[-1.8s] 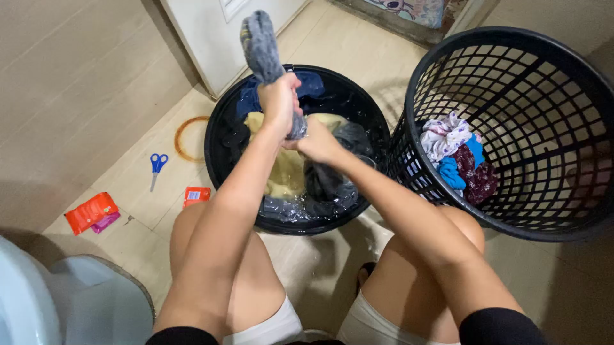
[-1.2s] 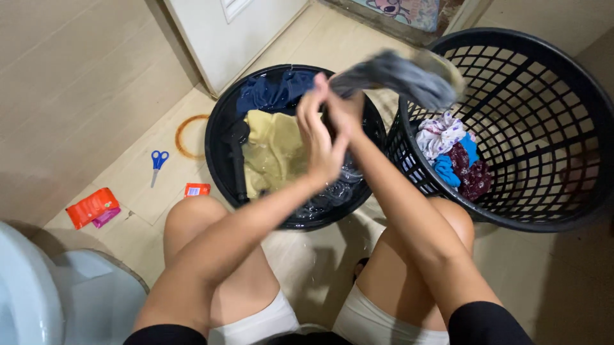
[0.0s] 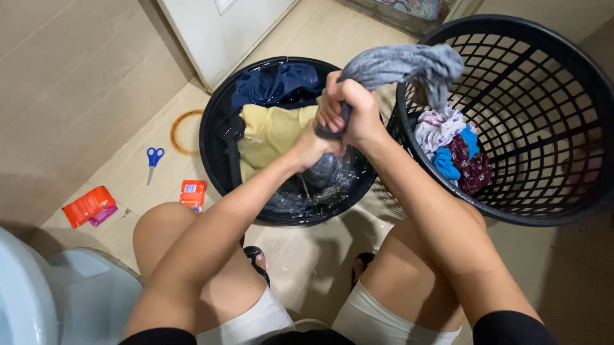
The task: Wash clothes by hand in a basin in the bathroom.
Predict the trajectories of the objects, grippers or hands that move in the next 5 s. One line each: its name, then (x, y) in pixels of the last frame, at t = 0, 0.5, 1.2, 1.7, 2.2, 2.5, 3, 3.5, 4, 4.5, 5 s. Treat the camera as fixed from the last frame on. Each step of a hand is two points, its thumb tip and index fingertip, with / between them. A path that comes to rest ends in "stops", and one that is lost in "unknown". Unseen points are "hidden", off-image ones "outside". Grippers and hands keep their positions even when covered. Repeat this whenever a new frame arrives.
gray garment: (360, 77) (338, 99) (311, 122) (387, 101) (380, 124) (407, 116) (424, 106) (368, 108) (357, 117) (367, 116) (396, 107)
left hand: (341, 147)/(339, 139) (334, 122)/(332, 132) (321, 79)/(315, 94) (411, 93)/(401, 96) (385, 151)/(358, 127) (394, 137)/(357, 111) (382, 129)/(380, 118) (363, 134)/(371, 138) (366, 98)/(377, 99) (372, 112)/(363, 111) (363, 137)/(340, 102)
right hand: (336, 86)/(342, 104) (342, 84)/(325, 107) (296, 151)/(303, 149) (342, 128)/(343, 121) (384, 84)/(376, 108) (389, 85)/(372, 105) (412, 66)/(405, 93) (389, 75)/(374, 91) (374, 159)/(334, 149) (327, 154)/(335, 140) (363, 95)/(360, 95)

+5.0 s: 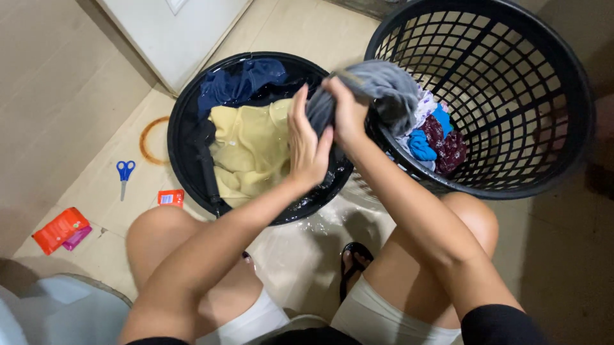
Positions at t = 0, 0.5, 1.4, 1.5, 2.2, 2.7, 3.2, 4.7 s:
gray garment: (365, 91) (359, 91) (325, 90) (322, 90) (321, 73) (326, 84) (363, 77) (346, 60)
left hand: (334, 124)/(306, 91) (338, 113)/(313, 65) (317, 146)/(332, 134) (312, 132)/(330, 123) (330, 99)/(327, 93) (317, 98)/(308, 86) (323, 149)/(272, 73) (315, 95)/(309, 87)
right hand: (331, 82)/(329, 82) (331, 85)/(324, 66) (348, 89)/(304, 80) (360, 89)/(324, 117) (299, 146)/(291, 131) (288, 140)/(294, 129) (303, 91)/(303, 81) (342, 94)/(294, 106)

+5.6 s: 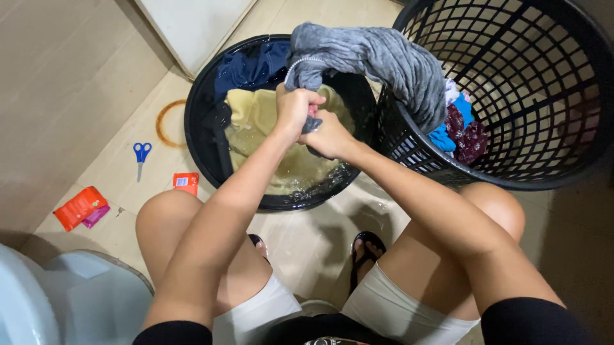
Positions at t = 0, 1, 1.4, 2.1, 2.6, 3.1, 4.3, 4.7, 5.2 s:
gray garment: (365, 56) (452, 121) (461, 105) stops
pale yellow garment: (278, 142) (278, 142) (278, 142) (278, 142) (290, 127) (317, 126) (313, 136) (304, 132) (305, 123)
left hand: (320, 95)/(313, 101) (453, 95)/(451, 78) (334, 99)/(338, 98) (302, 124)/(301, 125) (283, 162)/(272, 134) (306, 150)/(306, 141) (297, 158)/(278, 138) (268, 151)/(255, 151) (269, 145)/(270, 141)
right hand: (296, 136)/(302, 127) (501, 46)/(514, 53) (354, 64)/(355, 62) (295, 168)/(297, 157) (329, 90)/(319, 89) (356, 55)/(343, 52) (329, 141)/(337, 124) (322, 142)/(338, 119) (321, 119)/(321, 127)

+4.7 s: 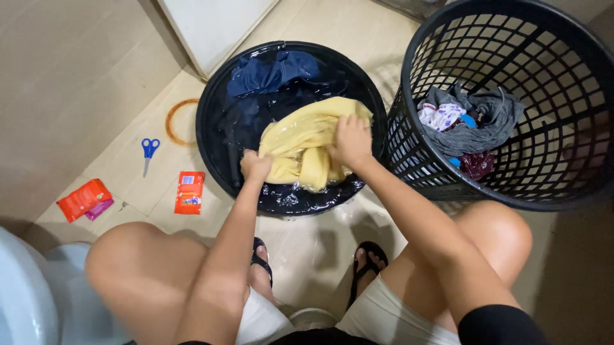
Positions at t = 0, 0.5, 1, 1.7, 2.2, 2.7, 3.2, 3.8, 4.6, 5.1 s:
pale yellow garment: (309, 142) (311, 131) (319, 134) (315, 139) (306, 143) (306, 151) (323, 148) (310, 157) (324, 148) (318, 148)
left hand: (270, 156)/(256, 154) (272, 149)/(272, 145) (307, 118)/(300, 107) (295, 158)/(281, 149) (299, 183)/(291, 162) (291, 159)/(283, 168) (293, 138)/(278, 145) (290, 120)/(277, 129) (347, 155)/(327, 169) (347, 176)/(333, 184)
right hand: (327, 150)/(345, 127) (327, 126)/(326, 135) (331, 95)/(338, 114) (334, 125)/(348, 128) (328, 138)/(322, 116) (330, 124)/(329, 124) (370, 76)/(373, 82) (289, 143)/(286, 150) (292, 154)/(288, 150) (299, 162)/(294, 156)

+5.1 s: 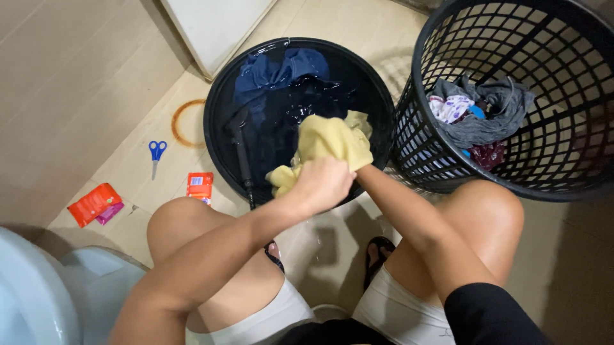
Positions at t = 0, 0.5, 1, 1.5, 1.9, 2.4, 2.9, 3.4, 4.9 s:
pale yellow garment: (328, 149) (331, 151) (325, 156) (316, 161) (297, 155) (301, 147) (300, 147) (303, 146) (310, 145)
left hand: (356, 175)/(341, 183) (368, 193)/(351, 201) (334, 152)/(318, 157) (314, 145)/(307, 147) (247, 116)/(243, 118) (330, 119)/(325, 95) (303, 117)/(302, 99) (308, 121)/(298, 92) (326, 119)/(336, 105)
right hand: (307, 162)/(301, 156) (319, 191)/(313, 184) (303, 143)/(297, 138) (312, 151)/(306, 148) (330, 164)/(317, 164) (327, 100)/(328, 78) (317, 108)/(320, 105) (320, 110)/(310, 114) (325, 101)/(326, 98)

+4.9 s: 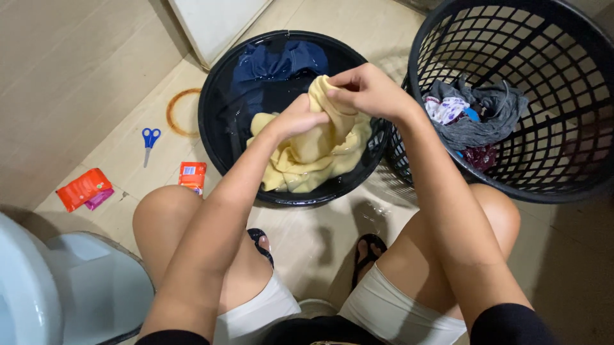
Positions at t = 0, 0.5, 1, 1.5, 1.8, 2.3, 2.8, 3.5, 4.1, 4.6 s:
pale yellow garment: (312, 144) (311, 142) (315, 136) (310, 140) (310, 141) (302, 126) (299, 128) (305, 125) (304, 121) (303, 116)
left hand: (328, 118)/(338, 106) (330, 90)/(327, 113) (312, 90)/(297, 82) (280, 181)/(272, 170) (273, 126)/(266, 130) (264, 114)/(256, 114) (276, 162)/(268, 158) (296, 153)/(290, 153) (261, 104)/(267, 109) (266, 159)/(238, 134)
right hand: (328, 101)/(329, 98) (345, 99)/(349, 84) (366, 46)/(365, 45) (337, 163)/(346, 143) (341, 133)/(350, 136) (353, 95)/(362, 91) (307, 162)/(315, 153) (325, 171)/(323, 166) (334, 126)/(330, 113) (334, 132)/(346, 126)

